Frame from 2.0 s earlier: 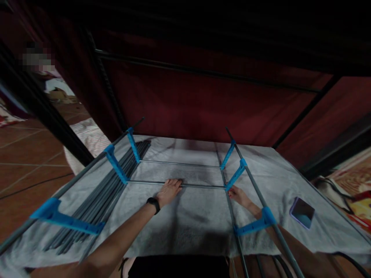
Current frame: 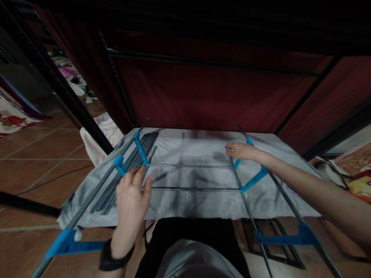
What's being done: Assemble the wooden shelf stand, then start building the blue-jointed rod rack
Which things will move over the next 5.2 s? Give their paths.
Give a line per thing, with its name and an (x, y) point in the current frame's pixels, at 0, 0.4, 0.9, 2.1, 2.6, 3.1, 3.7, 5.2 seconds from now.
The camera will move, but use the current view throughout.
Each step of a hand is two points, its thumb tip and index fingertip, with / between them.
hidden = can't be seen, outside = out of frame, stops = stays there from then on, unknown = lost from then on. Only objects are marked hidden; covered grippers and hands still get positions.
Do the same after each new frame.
left hand: (151, 177)/(146, 170) (168, 181)/(168, 176) (161, 174)/(166, 166) (163, 168)/(167, 166) (166, 167)/(166, 166) (165, 168)/(166, 167) (165, 167)/(167, 166) (172, 169)/(172, 167)
right hand: (225, 155)/(225, 151) (203, 165)/(201, 163) (230, 173)/(242, 170) (234, 172)/(234, 171) unknown

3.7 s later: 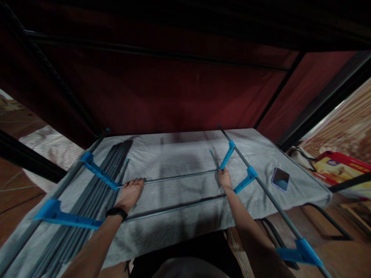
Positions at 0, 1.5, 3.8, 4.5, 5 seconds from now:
left hand: (142, 186)/(145, 182) (151, 186)/(152, 182) unknown
right hand: (221, 171)/(219, 171) (221, 175)/(220, 173) (218, 177)/(221, 174) (226, 203)/(226, 198) (231, 199)/(231, 193)

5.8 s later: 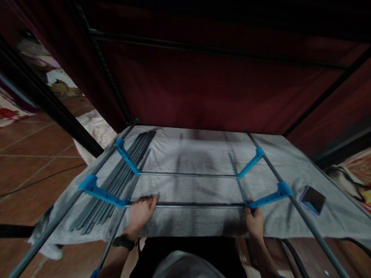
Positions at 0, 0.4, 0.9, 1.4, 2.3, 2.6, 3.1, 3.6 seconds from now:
left hand: (155, 199)/(153, 205) (152, 198)/(152, 205) (153, 197)/(152, 205) (153, 197)/(152, 204) (139, 177)/(130, 173) (139, 171)/(138, 174) stops

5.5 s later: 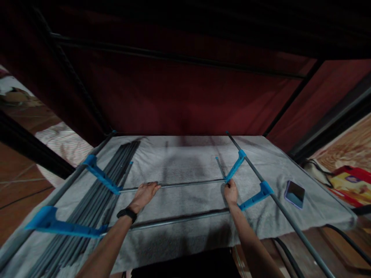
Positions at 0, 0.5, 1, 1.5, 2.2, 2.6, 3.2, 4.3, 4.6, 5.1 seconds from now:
blue-jointed rod rack frame: (175, 218) (175, 219) (175, 219) (175, 219) (175, 219) (175, 219) (175, 219) (185, 217) stops
gray metal rod: hidden hidden hidden (122, 176) (173, 166) (175, 162) (166, 162) (169, 160) stops
left hand: (160, 187)/(159, 189) (140, 175)/(141, 174) (130, 173)/(126, 172) (136, 163)/(133, 161) (186, 169)/(187, 164) (195, 165)/(197, 159) (184, 164)/(192, 156) (191, 162)/(194, 157) stops
right hand: (228, 186)/(226, 181) (211, 200)/(210, 192) (208, 203)/(205, 194) (208, 202)/(207, 195) (208, 201)/(206, 193) (207, 201)/(206, 194) (208, 201)/(206, 194) (239, 165)/(244, 155) (238, 164)/(241, 154) (238, 164)/(237, 157)

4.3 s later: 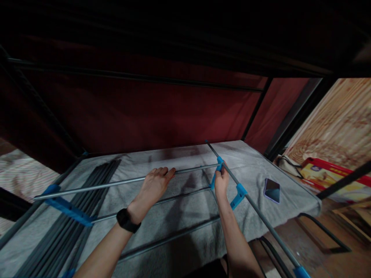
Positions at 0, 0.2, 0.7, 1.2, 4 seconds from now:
blue-jointed rod rack frame: (165, 238) (166, 237) (166, 237) (160, 246) (154, 248)
left hand: (171, 177)/(175, 171) (169, 176)/(174, 171) (171, 176)/(174, 173) (175, 177)/(175, 172) (80, 179)/(78, 191)
right hand: (218, 172)/(222, 162) (217, 171)/(219, 162) (217, 172)/(216, 165) (212, 184)/(220, 174) (124, 192)/(129, 189)

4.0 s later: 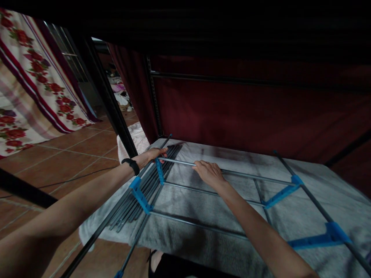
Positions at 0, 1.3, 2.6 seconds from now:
blue-jointed rod rack frame: (203, 224) hidden (215, 224)
right hand: (194, 169)/(195, 168) (217, 178)/(212, 170) (287, 183)/(285, 178)

